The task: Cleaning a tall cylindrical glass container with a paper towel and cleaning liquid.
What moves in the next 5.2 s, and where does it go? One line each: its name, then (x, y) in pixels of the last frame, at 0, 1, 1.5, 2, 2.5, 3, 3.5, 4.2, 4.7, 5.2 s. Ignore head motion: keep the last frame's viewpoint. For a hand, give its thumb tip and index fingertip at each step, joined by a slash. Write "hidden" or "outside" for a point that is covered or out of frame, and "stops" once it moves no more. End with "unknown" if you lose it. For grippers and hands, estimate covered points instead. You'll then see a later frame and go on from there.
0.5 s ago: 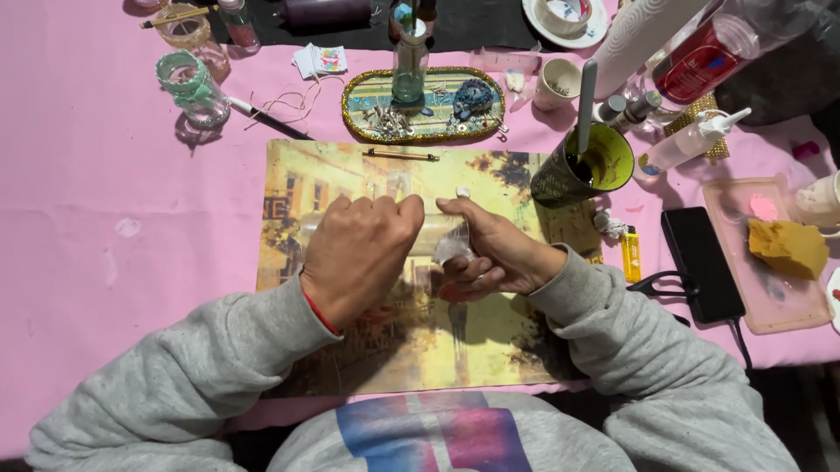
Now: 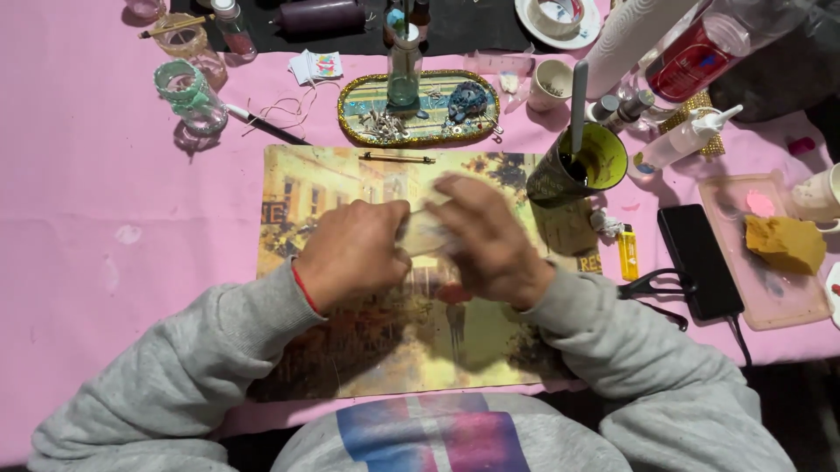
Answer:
tall clear glass cylinder: (404, 239) (402, 228) (410, 224) (413, 215) stops
thin white string: (289, 108) (289, 108) (289, 108) (289, 108) (289, 108) (289, 108) (292, 104) (297, 99) (394, 172) (483, 238)
left hand: (392, 248)/(385, 228) (415, 276)/(409, 266) (445, 250)/(434, 218) (445, 255)/(427, 169) (320, 105)/(324, 94) (303, 93)/(297, 91) (308, 72)/(298, 75) (295, 65)/(294, 56) (432, 221)/(440, 212) (447, 251)/(445, 258)
right hand: (451, 239)/(446, 212) (466, 189)/(477, 182) (468, 189)/(465, 180) (474, 197)/(467, 187) (487, 214)/(490, 223) (466, 204)/(462, 191) (470, 198)/(467, 190) (461, 202)/(458, 192) (520, 234)/(511, 202) (520, 216)/(519, 208)

